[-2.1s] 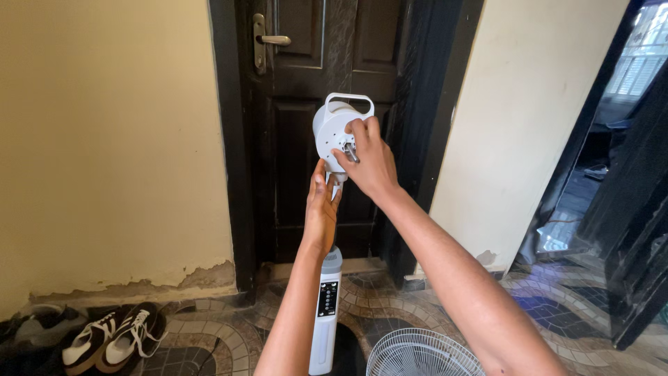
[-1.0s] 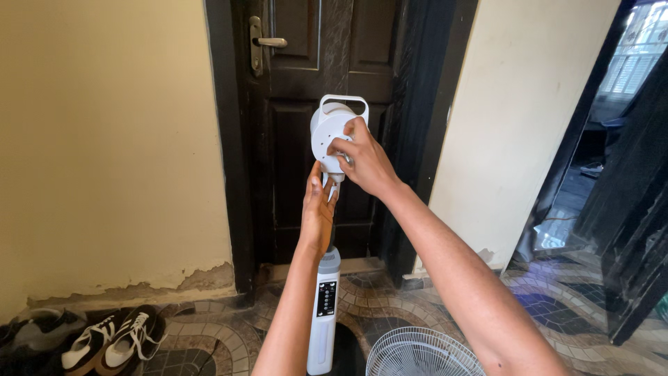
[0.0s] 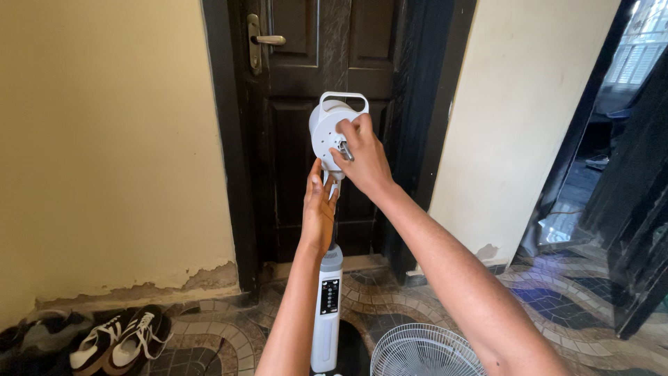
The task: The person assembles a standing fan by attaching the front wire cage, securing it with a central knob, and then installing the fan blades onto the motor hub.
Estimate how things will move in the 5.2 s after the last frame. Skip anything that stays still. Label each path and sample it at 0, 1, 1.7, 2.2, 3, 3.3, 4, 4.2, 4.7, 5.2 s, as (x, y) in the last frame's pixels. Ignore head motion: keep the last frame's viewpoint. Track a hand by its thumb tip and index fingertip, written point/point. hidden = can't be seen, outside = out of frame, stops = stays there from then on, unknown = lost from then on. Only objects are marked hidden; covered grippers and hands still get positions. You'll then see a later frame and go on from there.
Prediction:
left hand: (313, 177)/(319, 159) (310, 176)/(316, 160) (311, 177)/(317, 160) (310, 177)/(317, 159) (311, 177)/(318, 161) (311, 177)/(316, 162) (318, 175)/(314, 161) (332, 177)/(316, 159) (341, 185)/(314, 160) (322, 187)/(318, 162)
right hand: (331, 152)/(339, 130) (335, 156)/(332, 138) (351, 158)/(333, 148) (347, 154)/(339, 152) (340, 159)/(348, 127) (358, 164)/(342, 134) (359, 130)/(355, 122) (360, 130)/(354, 126) (355, 154)/(371, 139) (339, 157)/(349, 150)

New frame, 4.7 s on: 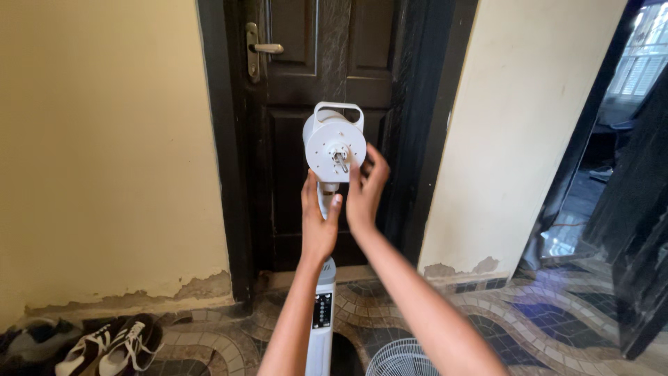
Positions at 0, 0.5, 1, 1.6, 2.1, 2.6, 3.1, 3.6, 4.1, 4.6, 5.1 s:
white wire fan cage with open centre ring: (402, 361) (402, 361) (402, 361) (402, 361) (402, 361) (402, 361) (479, 360) (526, 341) (573, 228) (551, 223) (474, 232)
left hand: (337, 196)/(309, 169) (317, 198)/(313, 172) (317, 202)/(313, 173) (361, 250)/(370, 243) outside/(394, 358) outside outside outside/(388, 375) (436, 295)/(415, 262) (388, 233)/(395, 227) (337, 205)/(350, 198)
right hand: (352, 164)/(369, 147) (335, 166)/(345, 160) (339, 168)/(344, 158) (398, 235)/(408, 211) (473, 353)/(485, 331) outside outside outside (616, 308)/(636, 303) (633, 289)/(626, 268) (618, 268)/(556, 242)

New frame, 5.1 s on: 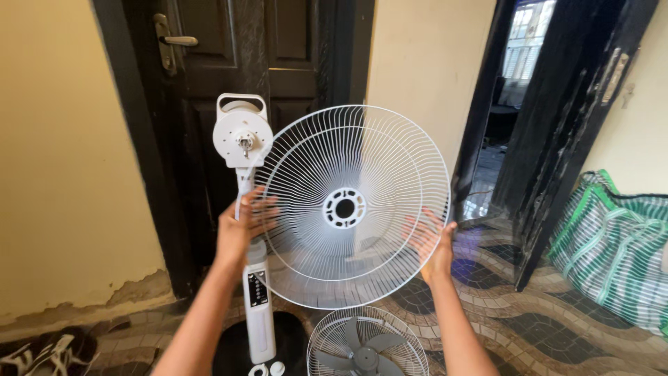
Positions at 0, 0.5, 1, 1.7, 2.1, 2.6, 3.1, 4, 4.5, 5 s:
white wire fan cage with open centre ring: (344, 208) (272, 203) (240, 174) (227, 168) (230, 170) (233, 170) (234, 177) (237, 196) stops
left hand: (246, 196)/(262, 189) (144, 186)/(167, 176) (88, 168)/(121, 154) (91, 172)/(112, 156) (97, 171)/(117, 159) (97, 169)/(114, 156) (83, 179)/(118, 160) (99, 184)/(114, 177) (99, 178)/(129, 178) (104, 170)/(135, 170)
right hand: (457, 223)/(426, 209) (388, 195)/(365, 191) (363, 159)/(339, 158) (343, 151)/(319, 147) (344, 153)/(321, 149) (348, 157)/(328, 157) (345, 161)/(324, 168) (344, 163)/(329, 179) stops

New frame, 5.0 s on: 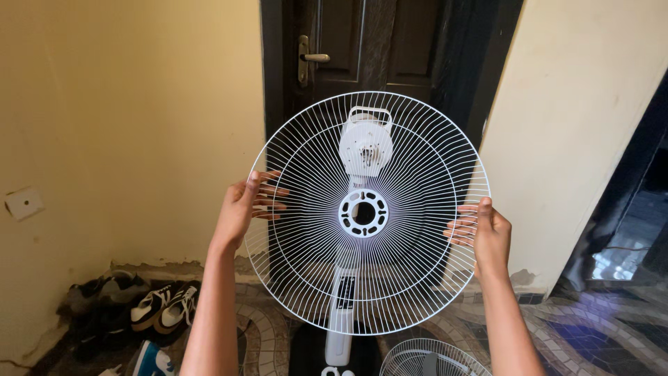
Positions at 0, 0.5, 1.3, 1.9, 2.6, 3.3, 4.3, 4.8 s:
white wire fan cage with open centre ring: (363, 213) (361, 241) (355, 170) (355, 166) (359, 168) (358, 168) (360, 184) (361, 188)
left hand: (255, 170)/(275, 172) (280, 180)/(286, 174) (243, 172)/(254, 163) (247, 177)/(257, 166) (259, 183)/(264, 168) (257, 179)/(264, 167) (252, 165)/(259, 152) (253, 167)/(261, 157)
right hand: (488, 196)/(459, 210) (477, 203)/(455, 215) (444, 224)/(447, 199) (437, 225)/(441, 200) (435, 227)/(444, 201) (458, 224)/(440, 204) (474, 218)/(452, 211) (477, 218)/(453, 209)

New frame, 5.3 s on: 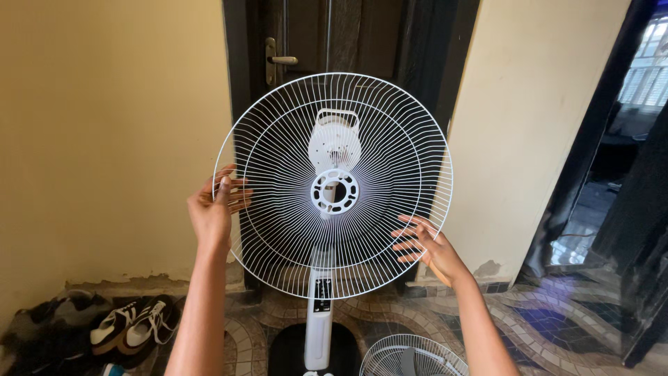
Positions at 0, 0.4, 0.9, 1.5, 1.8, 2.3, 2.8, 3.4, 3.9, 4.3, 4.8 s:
white wire fan cage with open centre ring: (334, 191) (333, 193) (333, 193) (330, 182) (327, 175) (329, 156) stops
left hand: (226, 177)/(233, 165) (227, 178)/(234, 167) (228, 179)/(234, 167) (215, 172)/(229, 163) (214, 177)/(222, 162) (240, 187)/(239, 172) (244, 190)/(250, 180) (241, 194)/(252, 186) (248, 196)/(251, 192) (259, 199)/(249, 200) (252, 209)/(243, 186)
right hand: (418, 223)/(400, 218) (417, 224)/(400, 220) (410, 230)/(400, 218) (411, 217)/(404, 213) (408, 204)/(402, 200) (401, 196)/(397, 191) (408, 185)/(426, 168) (404, 189)/(431, 159) (407, 198)/(431, 162) (408, 195)/(423, 168) (412, 197)/(425, 170)

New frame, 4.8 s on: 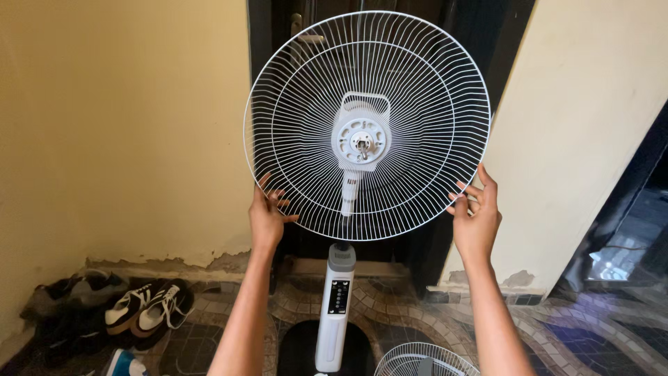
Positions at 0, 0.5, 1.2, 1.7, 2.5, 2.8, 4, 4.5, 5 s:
white wire fan cage with open centre ring: (362, 142) (361, 145) (362, 145) (362, 144) (361, 143) (361, 142) (362, 143) (363, 145) (364, 158)
left hand: (274, 199)/(265, 173) (280, 200)/(273, 181) (277, 196)/(269, 180) (266, 188)/(271, 182) (255, 185)/(270, 181) (254, 183)/(271, 182) (259, 180)/(257, 167) (255, 180)/(259, 165) (239, 172)/(248, 159)
right hand: (462, 196)/(482, 164) (463, 201)/(483, 169) (462, 202)/(483, 171) (462, 207)/(481, 169) (461, 205)/(480, 166) (461, 204)/(481, 166) (457, 203)/(482, 167) (461, 203)/(485, 170) (473, 200)/(478, 182)

